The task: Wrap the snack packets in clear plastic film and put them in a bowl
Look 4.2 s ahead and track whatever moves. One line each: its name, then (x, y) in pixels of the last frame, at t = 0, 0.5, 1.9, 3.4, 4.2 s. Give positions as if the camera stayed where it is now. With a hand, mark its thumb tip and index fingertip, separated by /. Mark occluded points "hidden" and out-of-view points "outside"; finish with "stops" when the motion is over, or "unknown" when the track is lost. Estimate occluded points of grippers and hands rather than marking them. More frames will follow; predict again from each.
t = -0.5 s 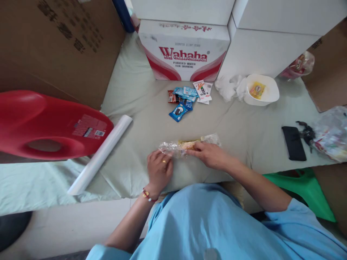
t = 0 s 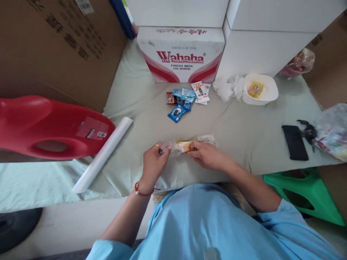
yellow snack packet: (185, 147) (187, 142) (183, 139) (259, 94) (264, 94)
clear plastic film sheet: (182, 147) (196, 140) (182, 139) (259, 93) (264, 94)
left hand: (171, 146)/(169, 147) (198, 154)/(198, 145) (176, 163)/(178, 159) (163, 167)/(165, 163) (163, 167)/(167, 163)
right hand: (193, 156)/(188, 158) (203, 151)/(197, 148) (185, 145)/(183, 138) (268, 85)/(269, 83) (240, 95)/(239, 97)

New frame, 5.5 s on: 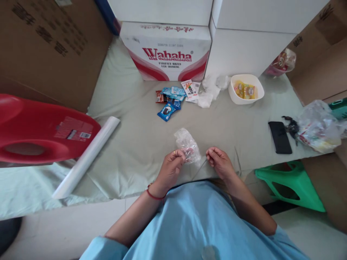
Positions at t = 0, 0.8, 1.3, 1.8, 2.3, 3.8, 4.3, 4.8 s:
clear plastic film sheet: (188, 146) (196, 150) (196, 155) (185, 153) (184, 142) (184, 150) (184, 146) (187, 146)
left hand: (187, 157)/(183, 161) (185, 166)/(182, 168) (171, 163)/(168, 167) (162, 157)/(157, 160) (146, 131)/(144, 137) (154, 142)/(155, 151) (163, 158)/(173, 152) (171, 167)/(165, 143)
right hand: (208, 150)/(207, 155) (219, 150)/(218, 148) (216, 146)/(216, 146) (205, 156)/(207, 145) (210, 135)/(212, 135) (209, 141)/(213, 135) (207, 141)/(209, 133) (227, 133)/(230, 130)

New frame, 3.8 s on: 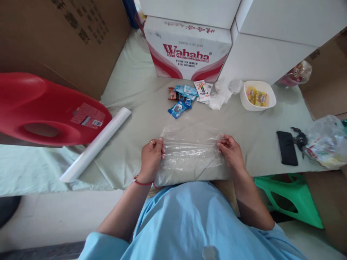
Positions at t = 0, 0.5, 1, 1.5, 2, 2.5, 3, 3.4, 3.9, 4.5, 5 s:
clear plastic film sheet: (191, 149) (191, 145) (192, 145) (188, 145) (190, 149) (187, 144) (185, 141) (187, 150) stops
white snack packets: (203, 91) (203, 91) (203, 91) (203, 91) (203, 91) (203, 91) (203, 91) (203, 91) (205, 90) (205, 91) (217, 96)
left hand: (163, 138)/(163, 147) (170, 154)/(181, 150) (175, 164)/(172, 140) (172, 155)/(170, 138) (170, 150)/(168, 136) (168, 149)/(168, 135) (170, 138)/(170, 126) (173, 139)/(171, 125) (172, 138)/(171, 125) (172, 138)/(170, 126) (176, 142)/(171, 126)
right hand: (217, 143)/(221, 137) (215, 143)/(217, 135) (235, 138)/(239, 135) (194, 162)/(191, 148) (222, 151)/(225, 146) (219, 149)/(222, 151) (224, 152)/(227, 157) (224, 113)/(227, 116) (203, 93)/(207, 91) (201, 93)/(206, 91) (217, 101)/(219, 98)

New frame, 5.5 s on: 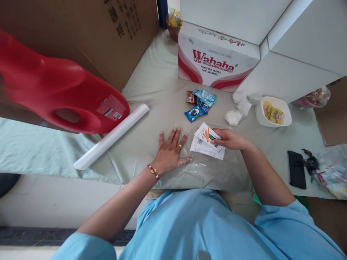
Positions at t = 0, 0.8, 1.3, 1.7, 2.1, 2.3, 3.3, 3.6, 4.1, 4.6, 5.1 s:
clear plastic film sheet: (209, 159) (209, 159) (209, 159) (209, 159) (209, 159) (209, 159) (207, 147) (205, 144) (203, 136) (192, 137) (206, 148)
white snack packets: (208, 142) (201, 144) (200, 144) (201, 146) (202, 148) (204, 148) (204, 148) (204, 148) (206, 148) (206, 149) (200, 146)
left hand: (191, 159)/(186, 135) (191, 158)/(185, 134) (191, 158)/(185, 134) (191, 157)/(184, 133) (186, 154)/(182, 133) (178, 155)/(185, 145) (176, 153)/(177, 154) (177, 139)/(177, 139) (194, 152)/(203, 147) (199, 149)/(202, 146) (166, 139)/(170, 137)
right hand: (209, 143)/(207, 141) (203, 153)/(199, 140) (204, 151)/(201, 139) (203, 154)/(201, 142) (205, 156)/(205, 142) (216, 175)/(214, 157) (226, 166)/(222, 165) (227, 142)/(224, 142) (206, 130)/(204, 120) (206, 142)/(204, 143) (206, 155)/(196, 153)

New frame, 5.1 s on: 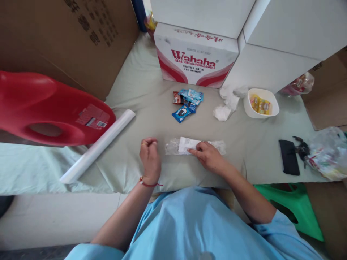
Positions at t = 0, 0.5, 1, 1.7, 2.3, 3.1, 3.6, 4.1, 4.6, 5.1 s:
clear plastic film sheet: (194, 147) (199, 146) (200, 146) (193, 145) (192, 145) (192, 149) (255, 119) (256, 101) (259, 103) (259, 103)
white snack packets: (192, 146) (192, 146) (196, 145) (193, 144) (193, 145) (192, 149) (255, 120) (256, 101) (259, 103) (259, 103)
clear plastic film sheet: (222, 113) (222, 113) (222, 113) (222, 113) (222, 113) (222, 113) (222, 113) (222, 113) (222, 113) (217, 131)
left hand: (155, 142)/(160, 140) (180, 147)/(176, 153) (195, 157)/(199, 147) (196, 158)/(201, 147) (185, 161)/(185, 151) (194, 153)/(193, 148) (178, 158)/(178, 158) (153, 172)/(155, 170) (154, 173)/(159, 170) (167, 157)/(171, 159)
right hand: (198, 154)/(188, 152) (196, 155)/(188, 154) (215, 150)/(215, 143) (201, 142)/(201, 145) (190, 155)/(190, 142) (198, 144)/(192, 146) (259, 117)/(255, 114) (258, 100)/(256, 103) (244, 104)/(242, 103) (222, 137)/(224, 136)

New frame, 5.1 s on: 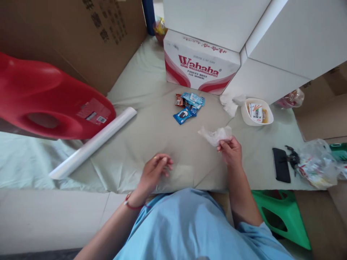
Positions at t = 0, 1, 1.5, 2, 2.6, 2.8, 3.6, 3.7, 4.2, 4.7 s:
clear plastic film sheet: (217, 135) (199, 145) (207, 145) (212, 152) (210, 156) (208, 154) (197, 148) (194, 152) (198, 147) (199, 153)
left hand: (166, 157)/(169, 160) (197, 139)/(194, 142) (191, 137)/(189, 133) (206, 149)/(203, 150) (192, 137)/(188, 142) (189, 134)/(185, 139) (173, 140)/(166, 145) (165, 139)/(159, 143) (183, 158)/(189, 152) (182, 154)/(173, 164)
right hand: (221, 141)/(223, 140) (207, 149)/(207, 151) (221, 147)/(222, 149) (225, 153)/(225, 156) (240, 153)/(239, 156) (244, 152)/(244, 154) (220, 149)/(217, 152) (226, 151)/(224, 155) (214, 147)/(213, 154) (224, 147)/(223, 152)

